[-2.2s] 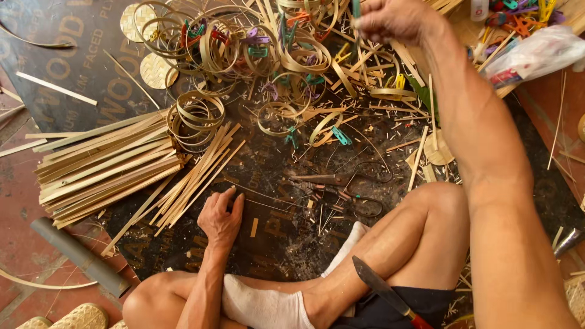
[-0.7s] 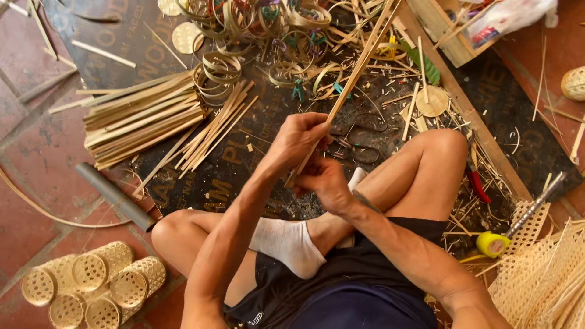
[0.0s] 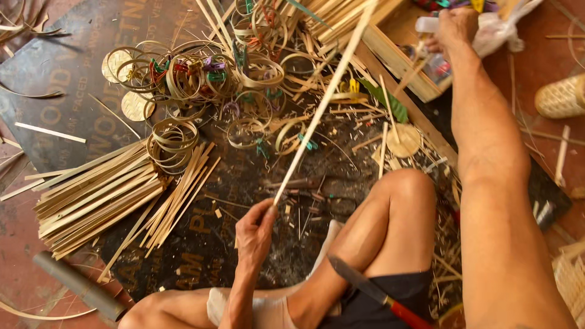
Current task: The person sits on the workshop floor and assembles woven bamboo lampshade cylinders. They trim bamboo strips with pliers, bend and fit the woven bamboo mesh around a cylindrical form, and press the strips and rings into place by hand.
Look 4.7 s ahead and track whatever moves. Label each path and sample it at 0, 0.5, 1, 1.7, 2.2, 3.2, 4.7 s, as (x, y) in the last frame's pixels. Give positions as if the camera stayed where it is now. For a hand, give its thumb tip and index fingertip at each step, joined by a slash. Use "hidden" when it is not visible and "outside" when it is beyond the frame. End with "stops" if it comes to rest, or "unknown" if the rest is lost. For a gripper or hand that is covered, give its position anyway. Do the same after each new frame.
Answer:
long bamboo strips: (324, 102) (323, 123) (298, 134) (350, 213) (363, 207) (328, 242) (294, 216)
left hand: (273, 210)/(271, 202) (281, 212)/(280, 209) (279, 205)/(283, 207) (316, 256)/(328, 252) (316, 254)/(318, 239) (314, 282)/(319, 273) (289, 254)/(288, 235)

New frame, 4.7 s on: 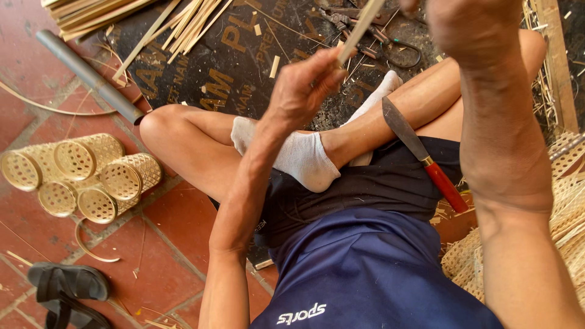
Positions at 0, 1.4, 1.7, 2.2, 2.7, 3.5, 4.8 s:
long bamboo strips: (364, 26) outside (274, 1) outside outside outside (293, 102)
short bamboo measuring stick: outside outside outside outside outside (305, 31) (238, 183)
left hand: (343, 75)/(349, 50) (238, 14)/(256, 20) (230, 22)/(248, 20) (261, 32)/(264, 12) (283, 38)/(288, 26) (305, 34)/(307, 13) (260, 150)/(268, 155)

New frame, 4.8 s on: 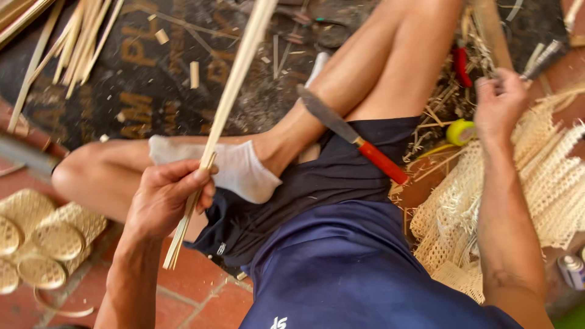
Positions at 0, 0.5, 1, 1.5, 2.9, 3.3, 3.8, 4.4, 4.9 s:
red-handled pruning shears: (462, 57) (450, 74) (288, 182) (278, 183) (301, 160) stops
long bamboo strips: (224, 114) (257, 97) (274, 120) (278, 124) (340, 18) (329, 4) (249, 30) outside outside
short bamboo measuring stick: (190, 212) (202, 207) (217, 230) (221, 232) (383, 124) (356, 114) (252, 10) (216, 13) (200, 1)
left hand: (204, 171)/(216, 173) (235, 147)/(243, 157) (243, 174)/(261, 175) (250, 171)/(266, 172) (257, 59)/(232, 33) (285, 86)/(286, 91) (253, 58)/(247, 34) (227, 28)/outside (212, 22)/outside
right hand: (479, 83)/(489, 71) (433, 53)/(449, 29) (337, 192)/(317, 144) (313, 194)/(293, 157) (452, 63)/(439, 81) (394, 58)/(389, 54) (237, 5)/(247, 8) (234, 46)/(224, 41) (217, 69)/(213, 61)

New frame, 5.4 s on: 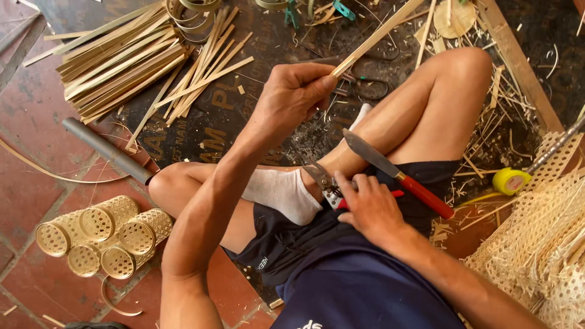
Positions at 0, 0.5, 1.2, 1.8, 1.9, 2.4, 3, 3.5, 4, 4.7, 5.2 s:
red-handled pruning shears: (336, 193) (468, 149) (493, 135) (505, 124) stops
woven bamboo mesh strip: hidden hidden hidden hidden hidden hidden hidden hidden hidden (564, 231) outside
long bamboo strips: (375, 38) (484, 92) (410, 70) (344, 65) (283, 82) (290, 39) (220, 87) hidden hidden hidden hidden
short bamboo measuring stick: (336, 73) (352, 114) (401, 74) (350, 60) (291, 75) (311, 95) outside (442, 9) stops
left hand: (332, 76)/(341, 71) (435, 104)/(447, 85) (407, 67)/(403, 69) (326, 67)/(325, 64) (264, 50)/(264, 46) (258, 3)/outside (230, 124)/(215, 109) (221, 67)/(209, 51) (213, 143)/(214, 148) (199, 141)/(198, 144) (193, 147)/(191, 147)
right hand: (342, 219)/(340, 172) (445, 174)/(466, 129) (472, 145)/(499, 134) (360, 65)/(353, 63) (322, 49)/(316, 51) (310, 91)/(306, 90) outside (387, 116)/(386, 102) (317, 35)/(321, 36) (559, 200)/(560, 215) outside

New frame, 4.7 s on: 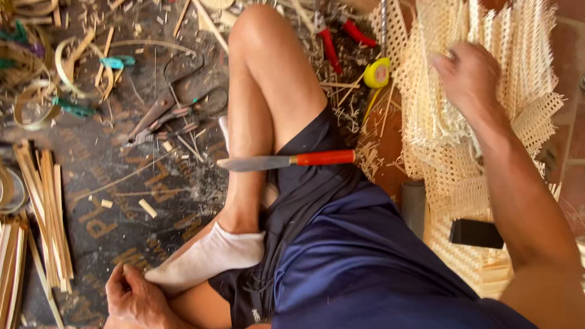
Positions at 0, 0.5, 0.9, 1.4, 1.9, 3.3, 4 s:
dark metal scissors: (169, 99) (169, 99) (169, 99) (169, 99) (179, 87) (140, 156) (165, 189)
woven bamboo mesh strip: (441, 78) (477, 45) (226, 125) (137, 235) (84, 298) (130, 276) (135, 299)
left hand: (126, 267)/(129, 268) (129, 273)/(128, 273) (258, 191)/(251, 169) (179, 214)/(172, 197) (141, 252)/(144, 258) (155, 218)/(149, 198) (138, 226)/(132, 199)
right hand: (419, 58)/(430, 67) (500, 17)/(495, 12) (202, 82)/(219, 84) (250, 83)/(245, 82) (212, 72)/(182, 56) (179, 189)/(168, 166) (208, 220)/(186, 189)

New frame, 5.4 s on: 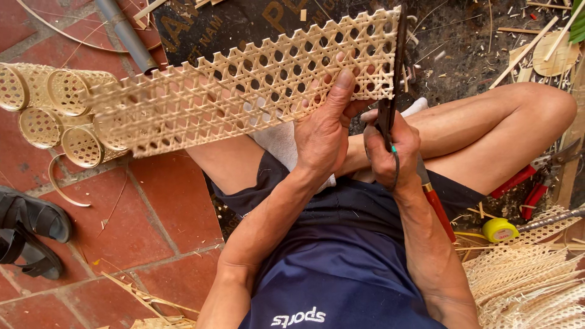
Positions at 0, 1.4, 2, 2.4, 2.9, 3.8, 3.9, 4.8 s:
dark metal scissors: (393, 91) (459, 34) stops
woven bamboo mesh strip: (251, 87) (297, 169) (317, 168) (314, 138) (282, 115) (264, 97) (249, 110) (251, 105)
left hand: (342, 80)/(349, 58) (216, 117)/(219, 103) (294, 150)/(297, 140) (294, 152)/(287, 131) (284, 153)/(277, 144) (269, 141)/(226, 113) (271, 144)/(218, 103) (278, 139)/(221, 78)
right hand: (371, 126)/(368, 118) (360, 212)/(350, 207) (360, 153)/(363, 156) (338, 125)/(340, 106) (307, 141)/(306, 123) (279, 124)/(275, 116) (274, 129)/(269, 122) unknown

